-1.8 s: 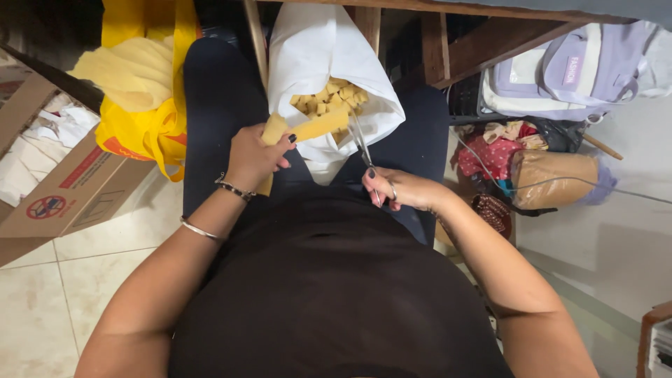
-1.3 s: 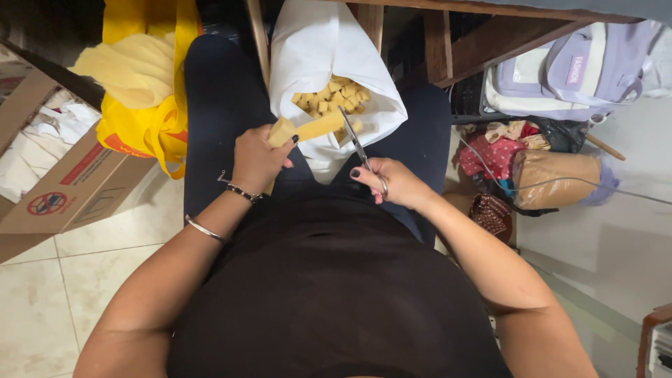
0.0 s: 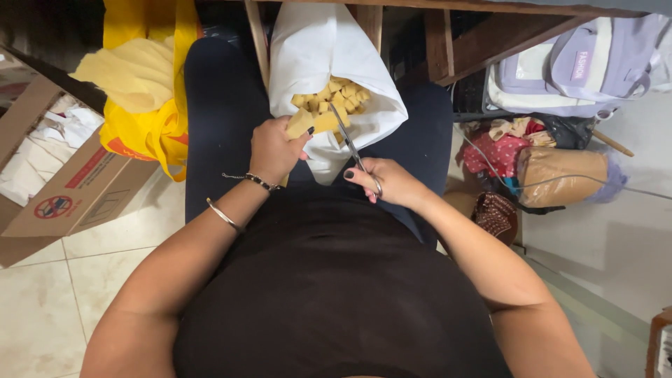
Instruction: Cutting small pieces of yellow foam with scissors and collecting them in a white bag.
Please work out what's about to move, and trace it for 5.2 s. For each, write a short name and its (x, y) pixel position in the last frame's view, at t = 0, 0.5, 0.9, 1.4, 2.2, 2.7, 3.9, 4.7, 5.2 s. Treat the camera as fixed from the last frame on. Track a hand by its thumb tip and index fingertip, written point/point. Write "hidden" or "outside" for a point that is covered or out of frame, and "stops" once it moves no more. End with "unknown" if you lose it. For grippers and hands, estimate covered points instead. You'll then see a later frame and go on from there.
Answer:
metal scissors: (354, 152) (352, 149) (357, 152) (358, 151) (376, 141) (368, 152) (381, 161) (381, 154) (379, 149)
short yellow foam piece: (301, 125) (309, 121) (299, 123) (301, 127) (322, 114) (323, 141) (340, 111) (348, 113) (357, 108)
left hand: (306, 136)/(305, 129) (319, 131)/(318, 131) (316, 118)/(319, 125) (321, 121)/(320, 111) (339, 119)/(327, 95) (341, 148)/(339, 144) (314, 108)/(344, 95) (325, 105)/(345, 75) (337, 98)/(335, 94)
right hand: (347, 172)/(358, 185) (351, 170)/(361, 188) (357, 168)/(361, 187) (355, 169)/(360, 187) (374, 157)/(371, 176) (361, 177)/(369, 185) (382, 204)/(397, 191) (381, 205)/(390, 180) (375, 198)/(389, 181)

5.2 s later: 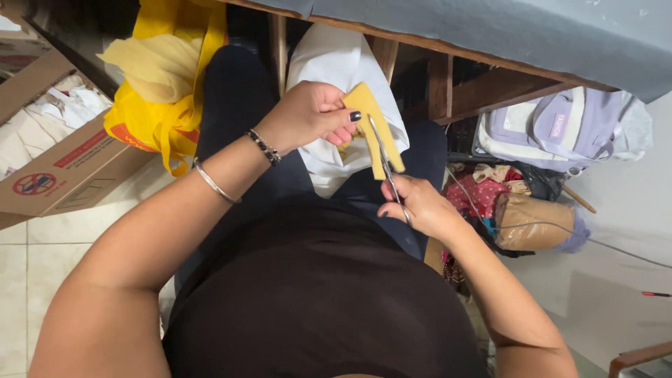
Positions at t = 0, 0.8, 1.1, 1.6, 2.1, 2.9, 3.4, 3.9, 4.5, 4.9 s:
metal scissors: (386, 169) (383, 167) (376, 159) (388, 194) (424, 164) (407, 132) (408, 134) (409, 134) (369, 168) (370, 168)
short yellow foam piece: (374, 128) (382, 158) (380, 158) (377, 158) (356, 126) (358, 151) (350, 151) (347, 150) (338, 150) (335, 145)
left hand: (358, 116)/(354, 113) (363, 148)/(361, 146) (385, 147)/(394, 124) (384, 115)/(388, 132) (373, 147)/(358, 113) (351, 176)/(351, 141) (339, 151)/(345, 140) (335, 158)/(338, 145) (337, 154)/(338, 148) (333, 146)/(332, 132)
right hand: (378, 213)/(391, 200) (367, 213)/(392, 202) (369, 208)/(380, 206) (389, 217)/(378, 221) (392, 199)/(396, 180) (368, 157)/(378, 135) (370, 156)/(379, 134) (370, 161)/(376, 145) (361, 187)/(366, 201) (366, 186)/(372, 204)

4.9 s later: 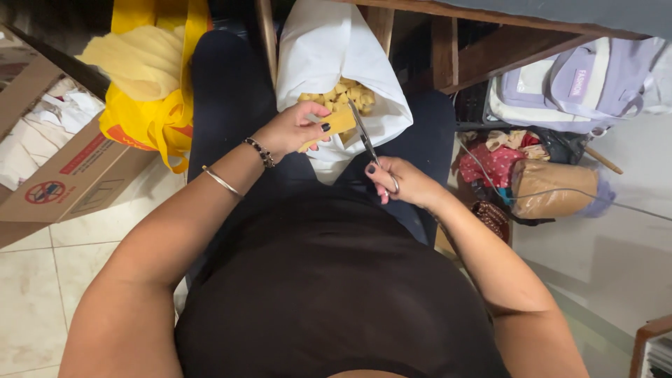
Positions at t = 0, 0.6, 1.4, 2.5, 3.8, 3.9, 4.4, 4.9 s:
metal scissors: (370, 147) (366, 148) (364, 150) (356, 151) (353, 144) (354, 147) (348, 147) (407, 142)
short yellow foam piece: (332, 126) (339, 126) (341, 121) (331, 108) (336, 109) (335, 102) (335, 115) hidden
left hand: (329, 127)/(328, 112) (339, 127)/(340, 111) (342, 123)/(337, 108) (331, 118)/(331, 97) (329, 118)/(329, 100) (329, 113)/(324, 96) (335, 124)/(335, 112) (339, 126)/(345, 102)
right hand: (366, 167)/(374, 185) (360, 170)/(368, 184) (359, 173)/(366, 186) (359, 167)/(356, 188) (348, 162)/(356, 183) (352, 159)/(349, 184) (342, 163)/(352, 190) (385, 170)/(388, 163)

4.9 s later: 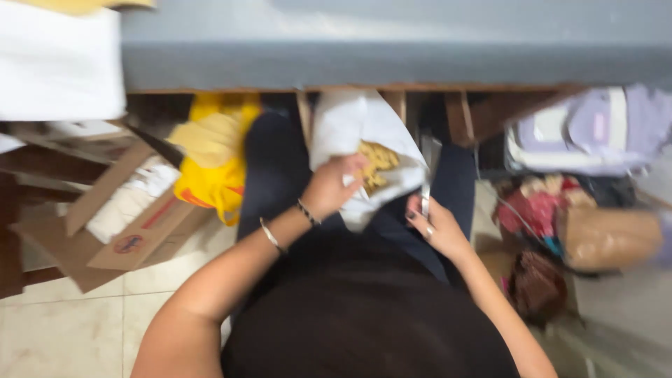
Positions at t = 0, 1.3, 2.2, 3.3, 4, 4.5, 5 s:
metal scissors: (426, 189) (438, 195) outside (416, 212) (408, 188) (405, 192) (407, 195)
large yellow foam sheet: (89, 4) outside outside (273, 104) (275, 100) (292, 123) (282, 112)
small folded white cloth: hidden (91, 70) outside outside stops
left hand: (363, 178)/(366, 158) outside outside (308, 185)/(321, 181) (299, 178)/(315, 186) (315, 192)/(324, 204) (303, 180)/(315, 189)
right hand: (408, 215)/(411, 209) (414, 210)/(412, 208) outside (398, 269)/(401, 212) (392, 240)/(408, 222) (385, 243)/(402, 221) (394, 254)/(408, 220)

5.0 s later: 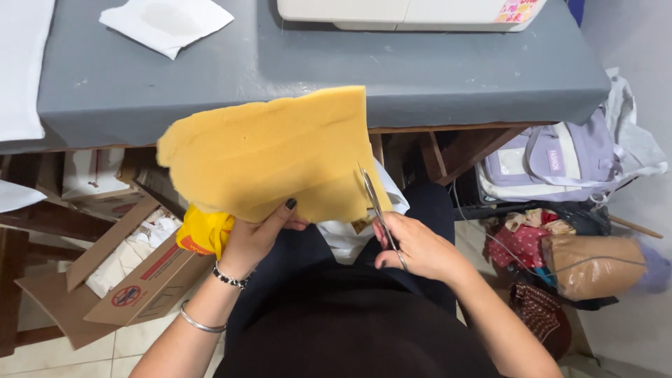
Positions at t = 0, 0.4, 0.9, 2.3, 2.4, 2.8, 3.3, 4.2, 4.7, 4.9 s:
metal scissors: (379, 215) (380, 200) (377, 187) (360, 166) (362, 167) (386, 173) (421, 178) (388, 238) (377, 235) (378, 235)
large yellow foam sheet: (273, 158) (289, 184) (287, 194) (311, 204) (310, 202) (308, 203) (105, 29) (186, 166) stops
long yellow foam strip: hidden hidden hidden (367, 142) (373, 140) (359, 120) (337, 174) (319, 221) (326, 228) (325, 226)
left hand: (289, 206)/(300, 214) (307, 227)/(317, 242) (294, 233)/(304, 250) (331, 152)/(331, 130) (332, 153)/(331, 130) (303, 129)/(305, 104) (191, 102)/(179, 92) (285, 244)/(279, 236) (300, 242)/(297, 234) (301, 239)/(298, 232)
right hand: (370, 267)/(383, 239) (360, 244)/(374, 206) (360, 240)/(365, 204) (368, 207)/(396, 171) (371, 207)/(397, 172) (393, 228)/(418, 185) (414, 230)/(425, 204) (394, 263)/(396, 269) (375, 253)/(384, 264) (376, 253)/(385, 262)

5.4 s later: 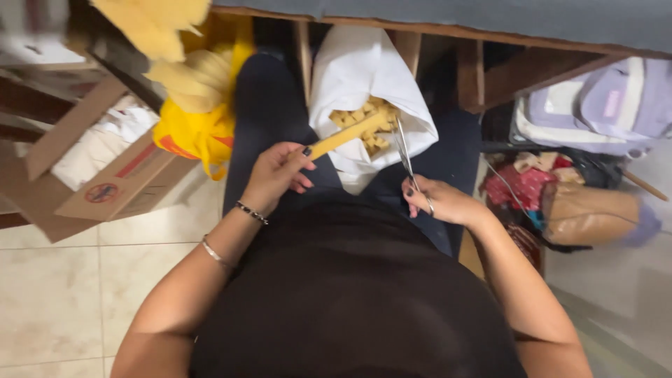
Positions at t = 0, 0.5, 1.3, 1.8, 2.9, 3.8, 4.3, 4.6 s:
metal scissors: (407, 163) (396, 164) (393, 170) (393, 164) (386, 167) (383, 166) (379, 165) (388, 170)
long yellow foam strip: (346, 134) (350, 144) (348, 146) (352, 146) (346, 148) (339, 143) (344, 144) (345, 136)
left hand: (309, 152)/(307, 152) (317, 155)/(314, 156) (323, 158)/(322, 149) (331, 154)/(329, 145) (331, 154)/(331, 146) (328, 153)/(326, 142) (337, 149)/(338, 138) (337, 142)/(341, 127)
right hand: (403, 189)/(408, 199) (386, 187)/(394, 196) (382, 191)/(391, 202) (384, 183)/(389, 196) (381, 189)/(387, 198) (378, 192)/(386, 200) (373, 193)/(383, 198) (387, 190)/(390, 200)

